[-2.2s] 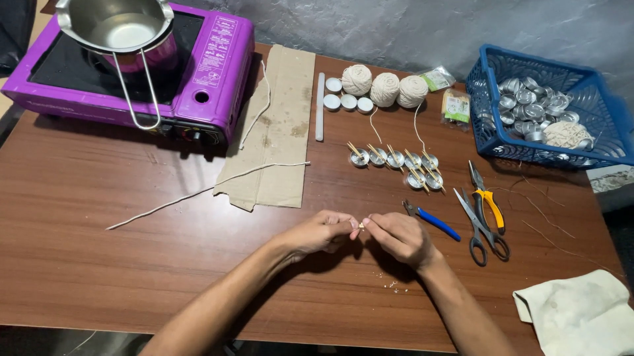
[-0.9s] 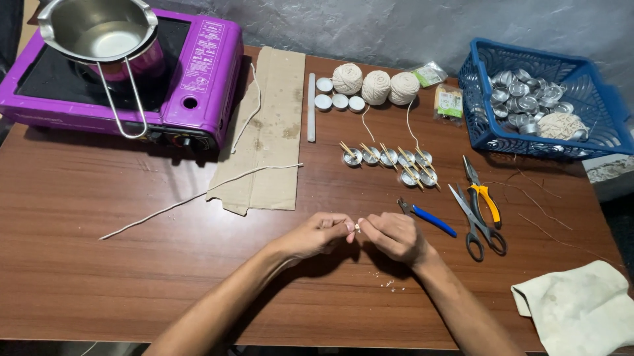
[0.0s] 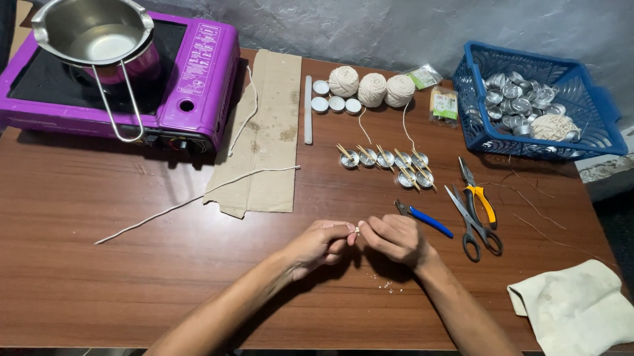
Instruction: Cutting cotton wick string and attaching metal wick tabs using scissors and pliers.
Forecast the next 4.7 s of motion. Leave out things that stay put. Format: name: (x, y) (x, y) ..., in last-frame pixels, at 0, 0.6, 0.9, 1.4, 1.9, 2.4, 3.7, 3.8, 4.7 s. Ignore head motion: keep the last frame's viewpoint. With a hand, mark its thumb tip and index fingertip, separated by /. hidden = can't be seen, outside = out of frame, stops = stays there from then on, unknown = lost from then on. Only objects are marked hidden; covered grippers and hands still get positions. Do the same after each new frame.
small wooden sticks tied with wick and wire: (357, 229) (356, 228) (354, 226) (354, 218) (354, 215) (352, 217) (357, 213) (356, 213) (352, 213)
left hand: (354, 227)/(355, 241) (353, 227)/(354, 241) (351, 226)/(351, 238) (354, 218)/(344, 241) (346, 214)/(342, 234) (349, 215)/(345, 236) (350, 217)/(357, 233) (345, 215)/(351, 230) (346, 228)/(339, 228)
right hand: (367, 240)/(358, 229) (365, 242)/(356, 227) (366, 236)/(356, 222) (357, 220)/(352, 209) (360, 217)/(354, 210) (357, 217)/(351, 213) (363, 216)/(356, 218) (362, 217)/(358, 220) (357, 220)/(356, 220)

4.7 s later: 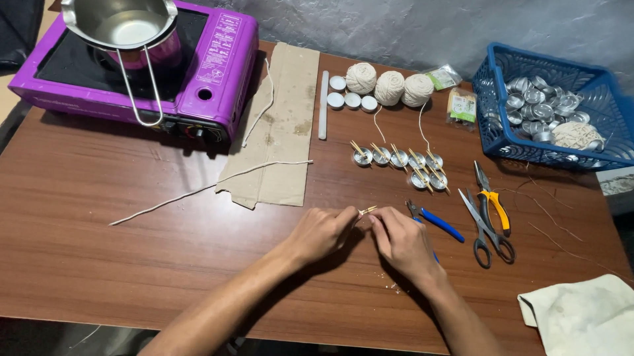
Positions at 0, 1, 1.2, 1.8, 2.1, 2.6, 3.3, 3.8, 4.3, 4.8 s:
small wooden sticks tied with wick and wire: (365, 211) (375, 238) (376, 230) (368, 209) (369, 210) (368, 210) (368, 211) (368, 209) (359, 204) (359, 205)
left hand: (358, 226)/(351, 225) (357, 241)/(364, 243) (358, 233)/(361, 236) (357, 216)/(356, 222) (356, 215)/(352, 222) (356, 213)/(353, 221) (358, 223)/(354, 230) (352, 215)/(349, 222) (347, 209)/(343, 217) (348, 207)/(340, 216)
right hand: (369, 218)/(368, 218) (372, 231)/(376, 241) (374, 221)/(375, 230) (367, 217)/(361, 221) (369, 222)/(364, 227) (395, 212)/(393, 223) (369, 224)/(373, 199) (373, 225)/(383, 209) (420, 234)/(439, 223) (419, 237)/(420, 233)

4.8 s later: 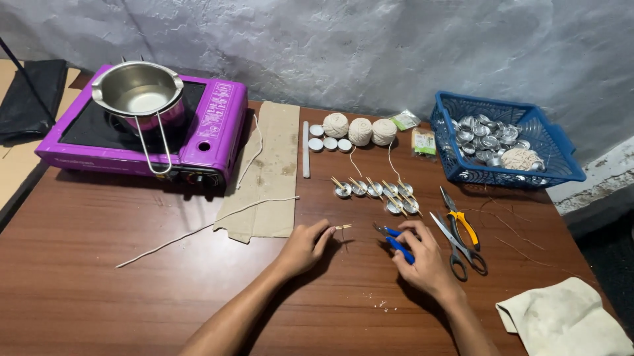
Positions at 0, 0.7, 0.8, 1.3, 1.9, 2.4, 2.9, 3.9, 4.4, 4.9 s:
blue-handled wire cutters: (394, 238) (365, 245) (364, 244) (365, 245) (365, 246) (365, 246) (365, 246) (362, 240) (363, 236) (424, 224)
right hand: (397, 252)/(398, 249) (364, 255)/(375, 254) (363, 255)/(376, 257) (363, 254)/(375, 255) (362, 255)/(376, 256) (362, 255)/(375, 257) (362, 256)/(375, 257) (356, 250)/(368, 248) (357, 246)/(377, 254) (419, 228)/(432, 239)

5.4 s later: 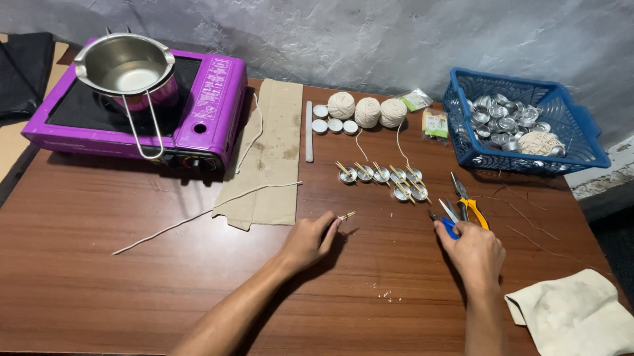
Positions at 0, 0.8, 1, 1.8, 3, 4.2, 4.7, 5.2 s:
small wooden sticks tied with wick and wire: (346, 217) (341, 210) (341, 209) (341, 210) (361, 242) stops
left hand: (337, 226)/(335, 228) (332, 217)/(329, 225) (333, 216)/(327, 224) (332, 216)/(322, 229) (353, 243)/(342, 252) (359, 247)/(352, 252) stops
right hand: (440, 227)/(457, 244) (399, 234)/(415, 226) (337, 322)/(342, 305) (384, 250)/(390, 256) (362, 249)/(363, 239) (364, 244)/(363, 241) stops

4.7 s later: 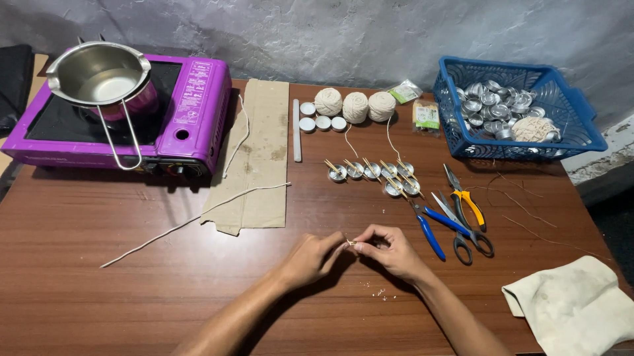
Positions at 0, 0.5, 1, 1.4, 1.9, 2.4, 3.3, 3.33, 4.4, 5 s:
small wooden sticks tied with wick and wire: (351, 243) (351, 244) (351, 241) (352, 243) (352, 243) (354, 244) (352, 231) (351, 231) (346, 223) (349, 228)
yellow and black needle-nose pliers: (460, 194) (460, 194) (460, 194) (460, 194) (460, 194) (460, 194) (463, 195) (464, 195) (378, 266) (367, 264)
left hand: (346, 249)/(340, 255) (347, 250)/(341, 255) (347, 247)/(341, 252) (346, 247)/(339, 253) (347, 245)/(341, 254) (346, 247)/(341, 254) (340, 232)/(335, 244) (340, 232)/(335, 244) (338, 231)/(335, 243) (341, 236)/(338, 246)
right hand: (354, 248)/(352, 243) (354, 248)/(351, 244) (356, 244)/(351, 239) (355, 242)/(352, 248) (357, 241)/(354, 251) (357, 242)/(355, 251) (459, 204)/(467, 207) (462, 203)/(470, 207) (389, 273)/(397, 297) (377, 270)/(353, 285)

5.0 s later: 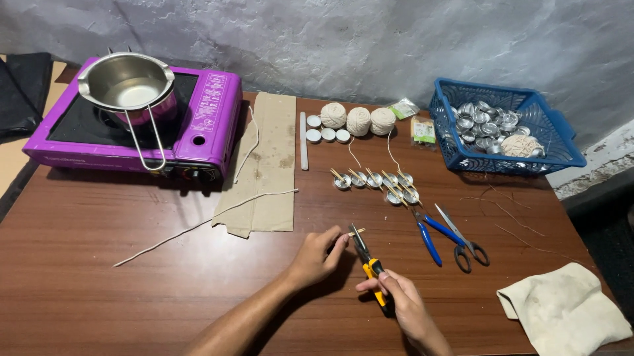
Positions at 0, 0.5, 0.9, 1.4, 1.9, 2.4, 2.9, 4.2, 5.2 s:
yellow and black needle-nose pliers: (371, 266) (370, 266) (370, 268) (370, 269) (371, 269) (371, 267) (370, 267) (375, 227) (364, 211)
right hand: (381, 272)/(357, 287) (379, 274)/(363, 277) (372, 275)/(370, 269) (370, 291)/(355, 282) (370, 292)/(365, 288) (376, 295)/(356, 283) (370, 288)/(364, 284) (358, 242)/(359, 233) (346, 230)/(344, 216)

